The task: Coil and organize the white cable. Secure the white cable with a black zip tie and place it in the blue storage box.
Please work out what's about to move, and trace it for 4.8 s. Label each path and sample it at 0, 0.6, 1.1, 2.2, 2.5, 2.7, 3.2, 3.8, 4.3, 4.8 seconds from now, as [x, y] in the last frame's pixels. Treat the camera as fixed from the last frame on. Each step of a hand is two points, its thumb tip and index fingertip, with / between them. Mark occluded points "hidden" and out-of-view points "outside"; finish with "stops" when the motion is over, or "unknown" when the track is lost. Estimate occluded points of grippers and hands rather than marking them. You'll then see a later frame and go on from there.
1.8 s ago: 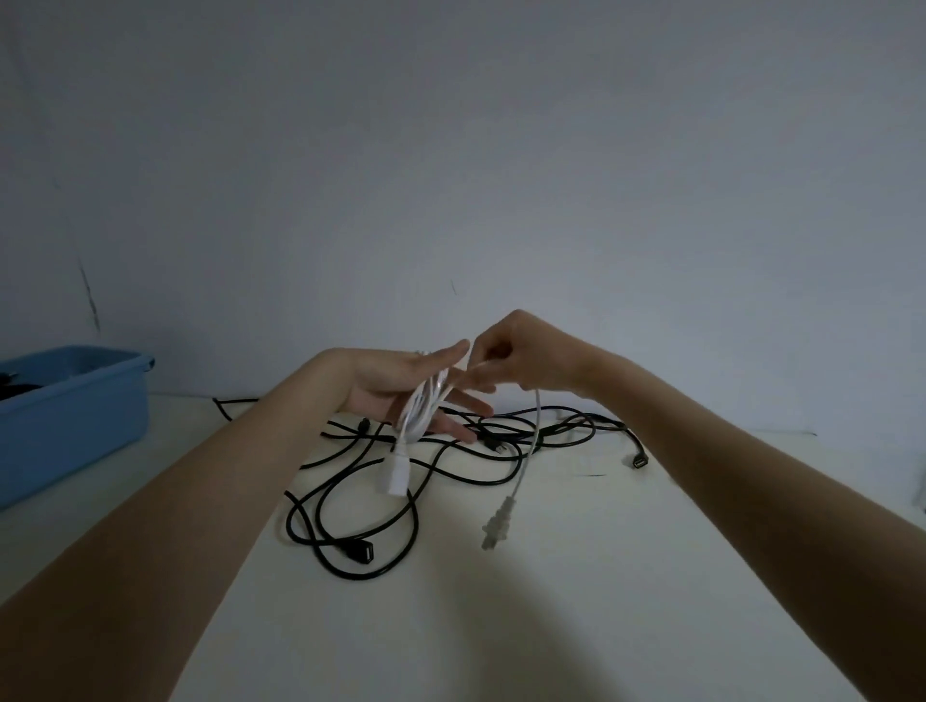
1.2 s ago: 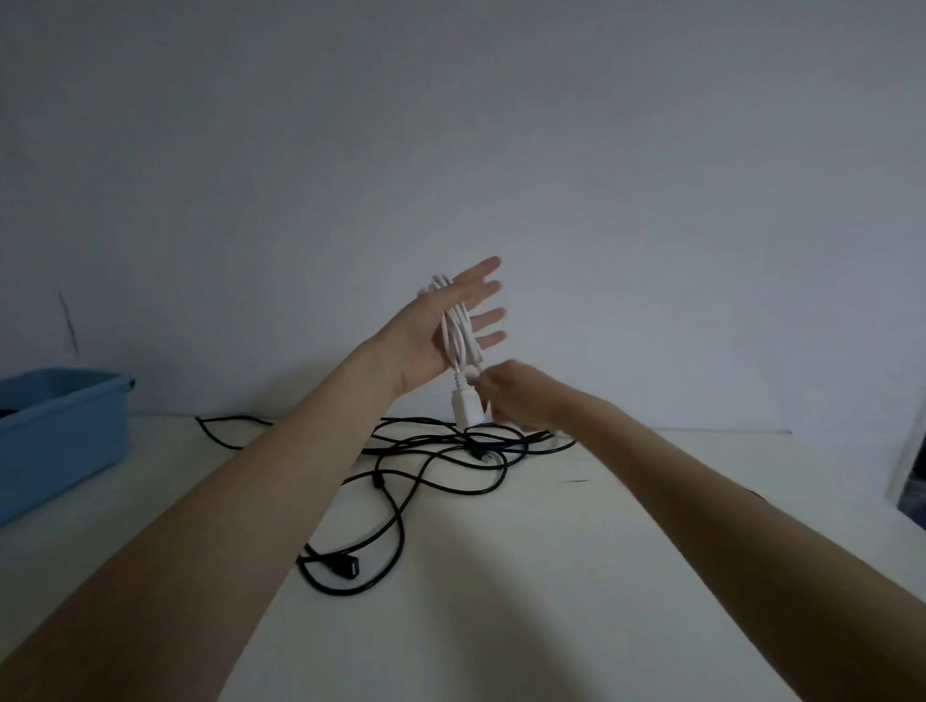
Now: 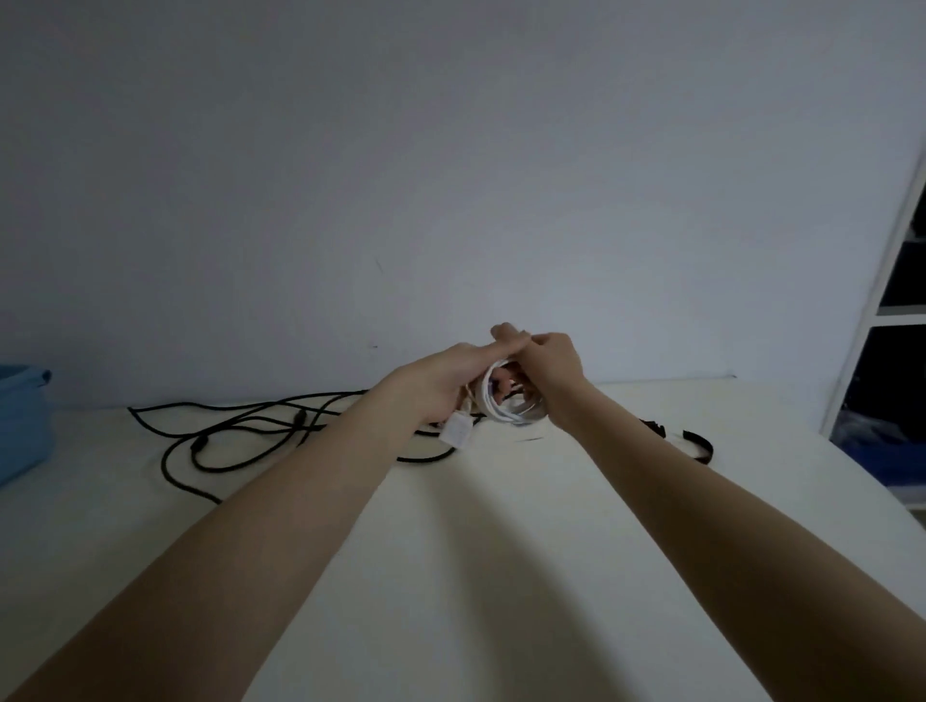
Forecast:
white cable: [509, 394] [541, 412] [529, 418] [510, 446] [512, 458] [516, 445] [500, 450] [529, 441] [525, 438] [524, 410]
black cable tie strap: [700, 443] [700, 443] [644, 424] [522, 404] [526, 415] [531, 406] [529, 412] [534, 385] [537, 379] [541, 367]
left hand: [531, 332]/[508, 381] [531, 355]/[531, 385] [542, 398]/[528, 392] [519, 397]/[537, 427] [515, 416]/[528, 433] [512, 400]/[520, 409] [516, 408]/[510, 412] [529, 381]/[529, 416] [527, 390]/[531, 392] [531, 377]/[531, 385]
right hand: [492, 330]/[505, 361] [624, 393]/[634, 406] [656, 433]/[655, 433] [495, 423]/[499, 376] [503, 444]/[534, 428] [504, 422]/[546, 406] [520, 427]/[526, 422] [525, 374]/[542, 378] [530, 373]/[553, 372] [531, 370]/[553, 370]

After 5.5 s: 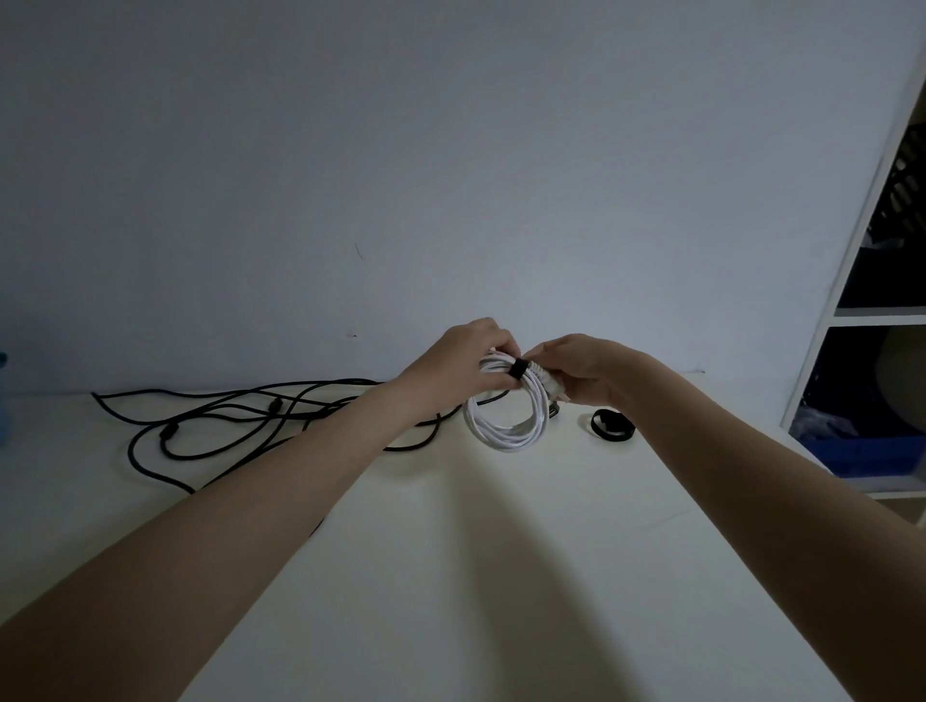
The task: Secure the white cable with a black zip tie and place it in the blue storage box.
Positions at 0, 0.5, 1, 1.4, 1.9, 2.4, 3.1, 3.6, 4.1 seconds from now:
white cable: [508, 405] [494, 391] [485, 391] [479, 384] [483, 383] [461, 404] outside outside outside
black cable tie strap: [518, 369] [491, 362] [484, 365] [473, 356] [481, 357] [467, 369] outside hidden hidden
left hand: [519, 380]/[517, 361] [502, 370]/[476, 381] [484, 344]/[485, 384] [486, 341]/[478, 377] [477, 321]/[496, 360] [474, 342]/[481, 379] outside unknown
right hand: [520, 367]/[518, 373] [493, 351]/[490, 355] [494, 357]/[483, 353] [473, 357]/[470, 351] [472, 343]/[481, 337] [466, 361]/[471, 355] [37, 381]/[62, 371] unknown

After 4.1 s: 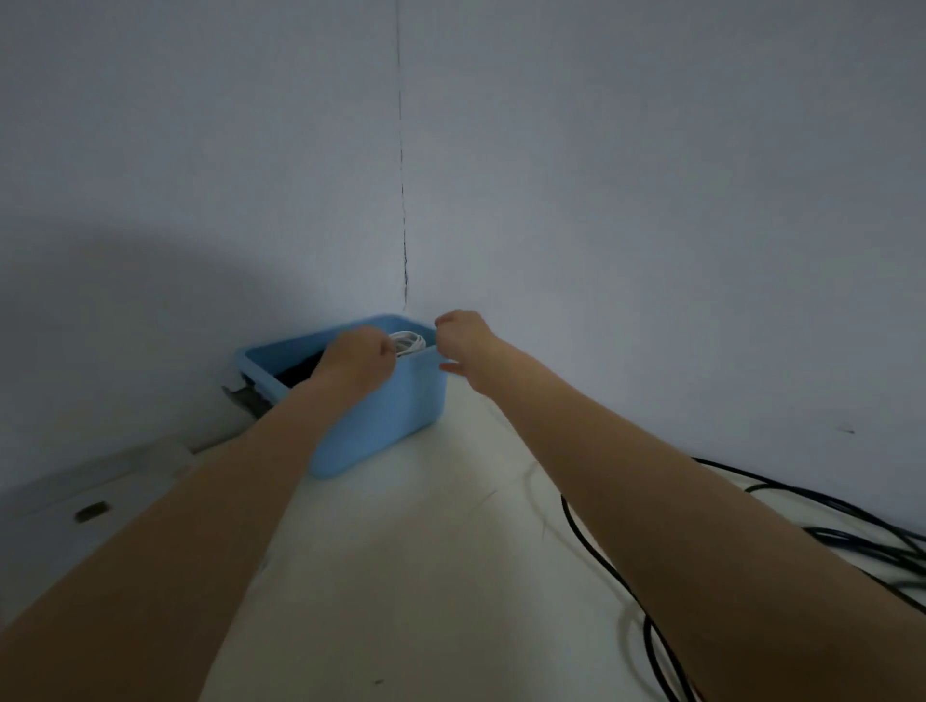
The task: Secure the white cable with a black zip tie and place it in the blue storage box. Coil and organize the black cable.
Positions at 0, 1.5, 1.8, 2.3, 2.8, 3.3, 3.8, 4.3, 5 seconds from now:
long black cable: [644, 615] outside outside outside outside outside outside outside outside
left hand: [375, 342]/[380, 348] [903, 546]/[881, 575] outside outside outside outside outside outside outside
right hand: [438, 336]/[434, 330] outside outside outside outside outside outside outside outside

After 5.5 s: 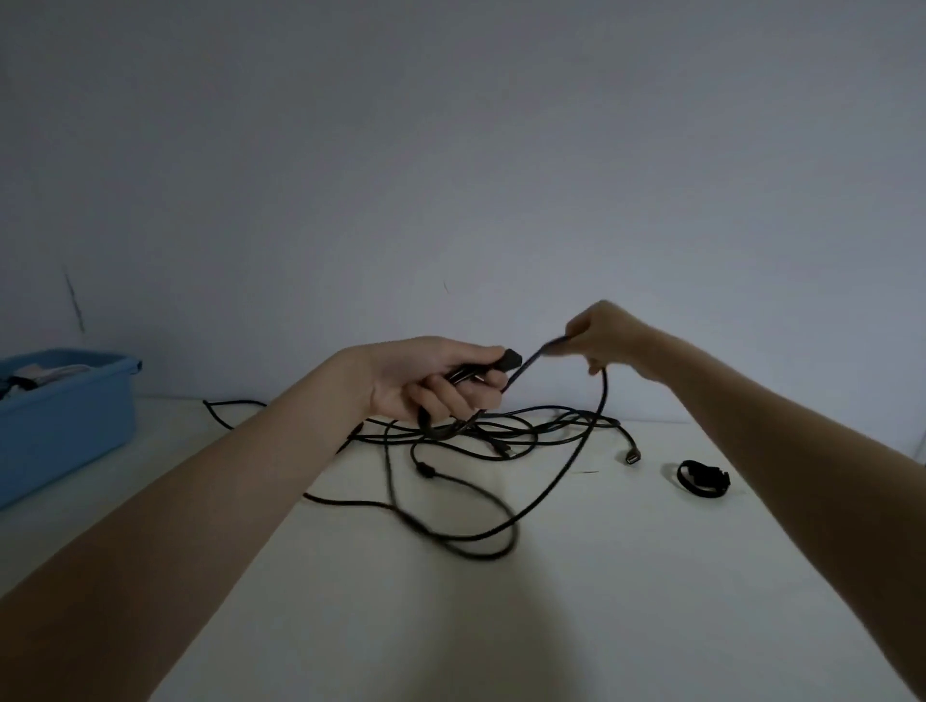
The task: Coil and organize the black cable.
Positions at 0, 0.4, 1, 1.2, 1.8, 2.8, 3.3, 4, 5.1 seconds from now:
long black cable: [485, 405] [477, 397] [478, 390] [492, 392] [517, 395] [488, 363] [494, 371] [477, 349] [415, 361]
left hand: [507, 356]/[490, 380] [447, 341]/[467, 363] [486, 313]/[518, 330] [521, 332]/[529, 380] [512, 405]/[497, 393] [490, 348]/[465, 370] [485, 320]/[488, 352] [447, 266]/[463, 285] [449, 299]/[457, 329]
right hand: [537, 353]/[579, 354] [498, 307]/[477, 311] [475, 363]/[473, 371] [503, 361]/[496, 366] [533, 342]/[541, 342] [537, 341]/[536, 343] [520, 334]/[498, 343] [470, 366]/[519, 399] [455, 343]/[465, 354]

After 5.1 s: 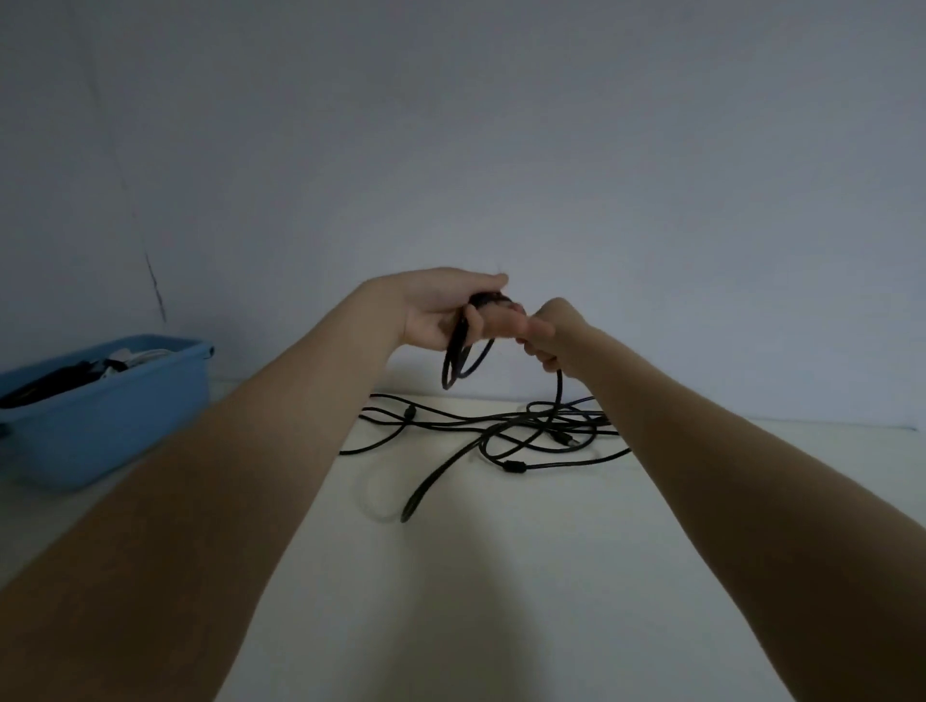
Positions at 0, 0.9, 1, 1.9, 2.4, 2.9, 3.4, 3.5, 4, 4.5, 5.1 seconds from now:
long black cable: [470, 347] [412, 323] [430, 330] [489, 330] [498, 355] [523, 350] [516, 376] [525, 355] [528, 355] [544, 332] [581, 298]
left hand: [507, 281]/[516, 314] [410, 255]/[430, 275] [426, 264]/[456, 287] [485, 241]/[501, 261] [499, 256]/[500, 284] [536, 265]/[536, 287] [544, 290]/[521, 314] [538, 284]/[524, 307] [542, 249]/[535, 295] [555, 236]/[536, 280] [585, 252]/[577, 275]
right hand: [511, 329]/[523, 341] [508, 304]/[499, 335] [494, 305]/[483, 336] [487, 323]/[488, 354] [510, 293]/[549, 327] [537, 293]/[546, 327] [525, 332]/[518, 335] [549, 314]/[541, 310] [538, 301]/[548, 304] [558, 294]/[569, 290] [609, 303]/[633, 303]

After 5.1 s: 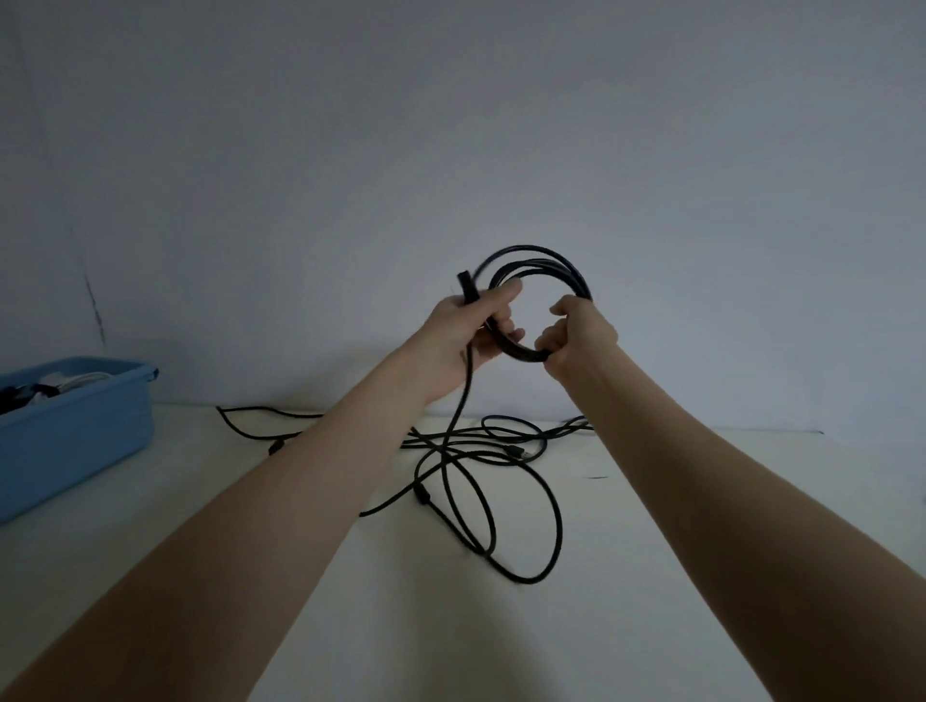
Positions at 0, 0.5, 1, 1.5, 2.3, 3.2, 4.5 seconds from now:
long black cable: [521, 318] [468, 393] [497, 349] [477, 353] [520, 322] [533, 330] [455, 322]
left hand: [521, 277]/[515, 298] [507, 321]/[475, 342] [492, 283]/[476, 316] [513, 248]/[479, 303] [471, 261]/[503, 305] [522, 279]/[512, 322] [451, 238]/[440, 248]
right hand: [548, 323]/[568, 323] [475, 341]/[465, 336] [519, 324]/[522, 320] [504, 315]/[524, 271] [537, 306]/[544, 310] [546, 313]/[569, 324] [493, 298]/[483, 327]

